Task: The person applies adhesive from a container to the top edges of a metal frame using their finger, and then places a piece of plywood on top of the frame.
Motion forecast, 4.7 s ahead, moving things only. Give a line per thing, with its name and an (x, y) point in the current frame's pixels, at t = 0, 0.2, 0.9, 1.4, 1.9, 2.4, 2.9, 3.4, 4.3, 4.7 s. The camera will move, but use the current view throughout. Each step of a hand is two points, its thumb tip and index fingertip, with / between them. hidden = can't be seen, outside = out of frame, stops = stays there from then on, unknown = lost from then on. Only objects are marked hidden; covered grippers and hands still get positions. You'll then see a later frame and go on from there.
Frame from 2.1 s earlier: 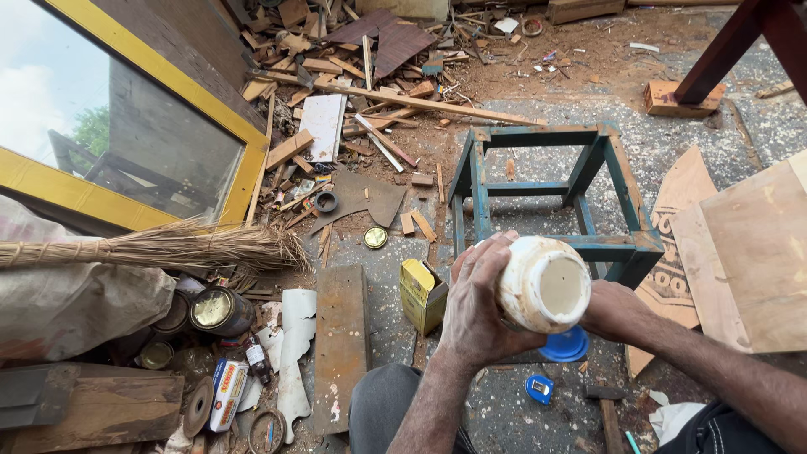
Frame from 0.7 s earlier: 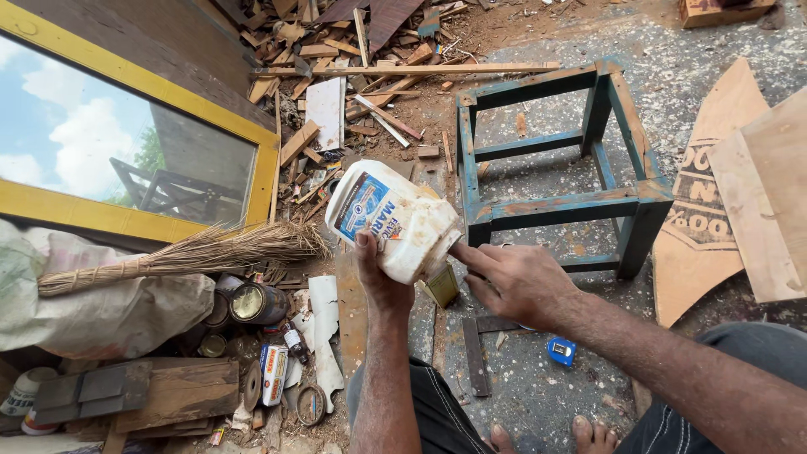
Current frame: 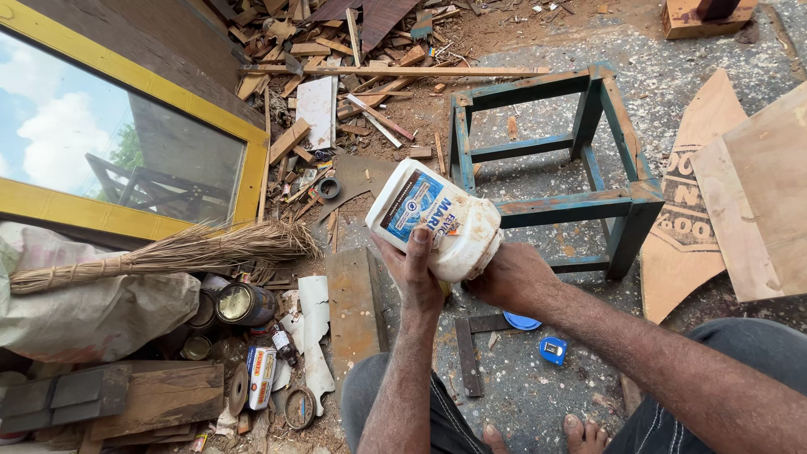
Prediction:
white plastic adhesive jar: (435, 221) (433, 222) (437, 218) (418, 216) (404, 214) (376, 214) (373, 213) (373, 212) (377, 210) (387, 202)
left hand: (420, 231)/(390, 208) (415, 232)/(390, 208) (416, 225)/(405, 213) (384, 226)/(399, 207) (369, 233)/(390, 220) (338, 237)/(364, 217) (338, 234)/(364, 219) (339, 231)/(366, 217) (345, 225)/(371, 213) (359, 208)/(362, 212)
right hand: (470, 280)/(473, 269) (468, 281)/(472, 264) (474, 282)/(479, 259) (494, 261)/(473, 231) (481, 272)/(464, 262) (505, 120)/(484, 98) (501, 105)/(468, 92) (513, 101)/(480, 88) (527, 116)/(517, 93) (453, 236)/(461, 220)

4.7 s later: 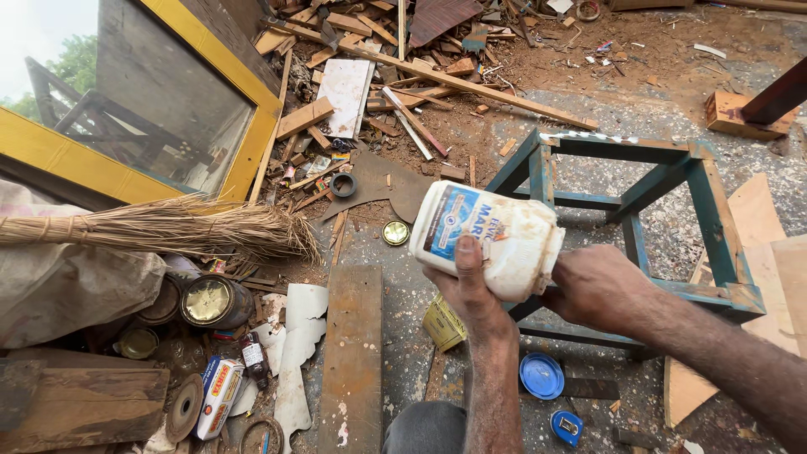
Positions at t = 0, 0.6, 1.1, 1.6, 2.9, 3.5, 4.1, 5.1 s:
white plastic adhesive jar: (487, 241) (493, 243) (467, 241) (448, 241) (448, 238) (489, 235) (516, 247) (483, 247)
left hand: (467, 246)/(433, 237) (476, 247)/(434, 234) (431, 250)/(438, 235) (408, 254)/(422, 236) (409, 252)/(423, 236) (470, 236)/(441, 226) (489, 242)/(458, 242) (440, 251)/(463, 233)
right hand: (537, 293)/(544, 274) (536, 307)/(541, 293) (579, 300)/(540, 267) (584, 165)/(561, 132) (587, 250)/(554, 215) (550, 288)/(541, 251) (584, 314)/(554, 290) (605, 293)/(558, 271)

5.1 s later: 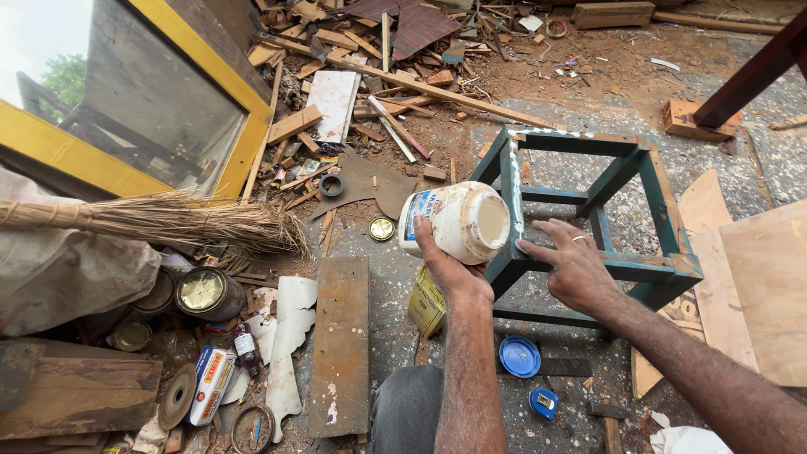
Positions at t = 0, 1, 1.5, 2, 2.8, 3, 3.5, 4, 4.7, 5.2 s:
white plastic adhesive jar: (455, 222) (453, 221) (473, 219) (522, 223) (480, 220) (475, 220) (477, 220) (499, 218) (508, 217) (508, 218)
left hand: (418, 223)/(439, 214) (418, 224)/(433, 221) (452, 215)/(431, 229) (522, 213)/(466, 203) (444, 216)/(463, 209) (436, 216)/(457, 206) (442, 216)/(458, 210) (465, 210)/(476, 204) (477, 214)/(480, 210) (479, 214)/(481, 211)
right hand: (564, 263)/(524, 247) (591, 286)/(544, 245) (599, 273)/(584, 235) (543, 285)/(547, 279) (607, 272)/(584, 257) (614, 272)/(595, 247) (645, 278)/(608, 251) (682, 283)/(654, 252) (710, 299)/(685, 249) (690, 294)/(652, 253)

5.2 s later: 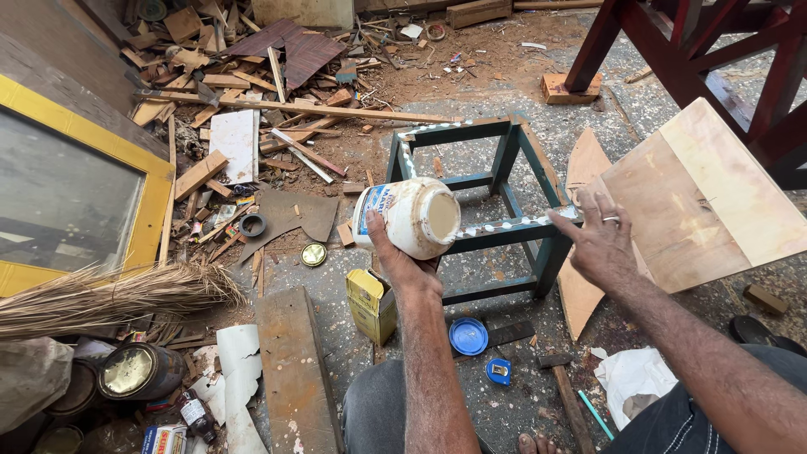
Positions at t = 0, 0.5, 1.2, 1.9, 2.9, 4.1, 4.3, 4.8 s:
white plastic adhesive jar: (407, 217) (408, 216) (424, 221) (489, 216) (379, 212) stops
left hand: (374, 220)/(386, 216) (375, 219)/(386, 216) (398, 221)/(404, 214) (481, 201)/(460, 200) (340, 230)/(358, 219) (344, 226)/(362, 221) stops
right hand: (587, 242)/(549, 215) (593, 241)/(570, 200) (560, 252)/(547, 221) (530, 272)/(535, 269) (502, 133)/(477, 117) (512, 121)/(509, 113) (515, 135)/(518, 115) (530, 146)/(525, 122)

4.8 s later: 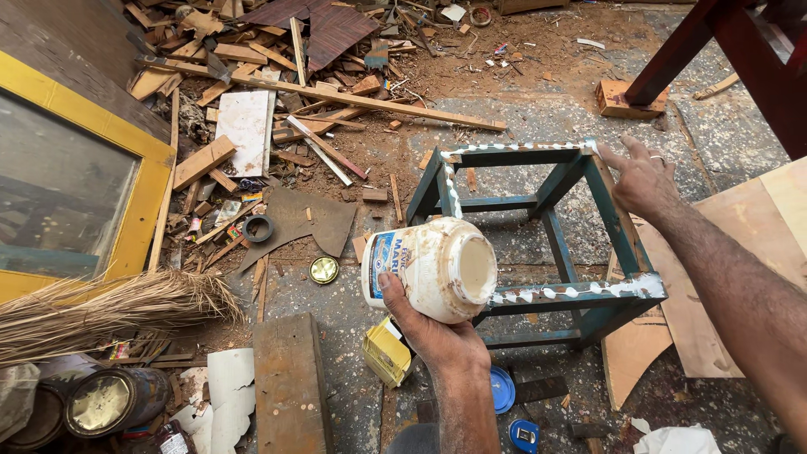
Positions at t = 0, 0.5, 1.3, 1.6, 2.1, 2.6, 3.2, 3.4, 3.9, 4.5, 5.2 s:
white plastic adhesive jar: (430, 269) (431, 267) (526, 276) (534, 285) (490, 272) (474, 272) (470, 268) (469, 268) (471, 270) (463, 268) (438, 277)
left hand: (387, 288)/(399, 268) (392, 287)/(400, 268) (518, 277)/(454, 263) (527, 277)/(463, 265) (448, 285)/(462, 267) (432, 283)/(443, 261) (433, 279)/(443, 262) (429, 281)/(441, 262) (433, 282)/(442, 262) (422, 289)/(430, 266) (391, 311)/(407, 268)
right hand: (601, 178)/(598, 147) (631, 215)/(608, 185) (564, 333)/(575, 332) (568, 342)/(567, 329) (629, 337)/(592, 314) (657, 221)/(618, 187) (654, 246)/(625, 215) (665, 266)/(633, 227) (682, 298)/(644, 257) (683, 313)/(680, 263) (540, 346)/(539, 282)

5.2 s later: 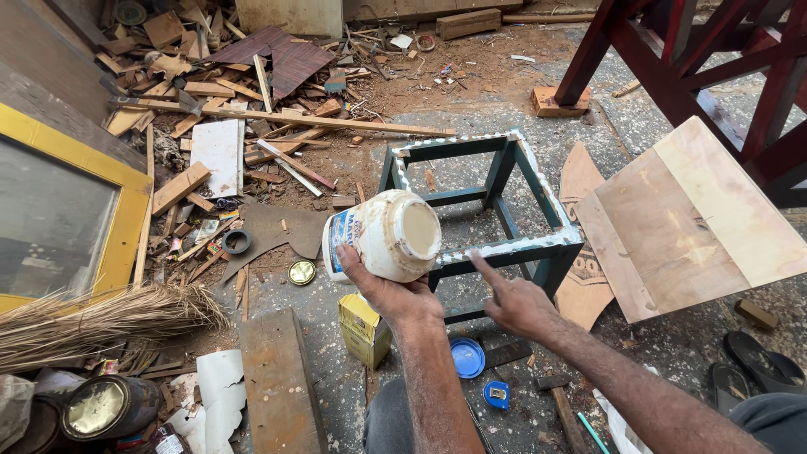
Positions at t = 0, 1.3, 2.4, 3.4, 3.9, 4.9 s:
left hand: (342, 257)/(360, 237) (346, 257)/(359, 242) (341, 259)/(358, 242) (336, 260)/(353, 241) (333, 262)/(352, 243) (330, 263)/(347, 249)
right hand: (486, 302)/(478, 247) (593, 269)/(592, 224) (600, 266)/(595, 219) (439, 306)/(435, 253) (432, 309)/(426, 258) (452, 314)/(429, 268)

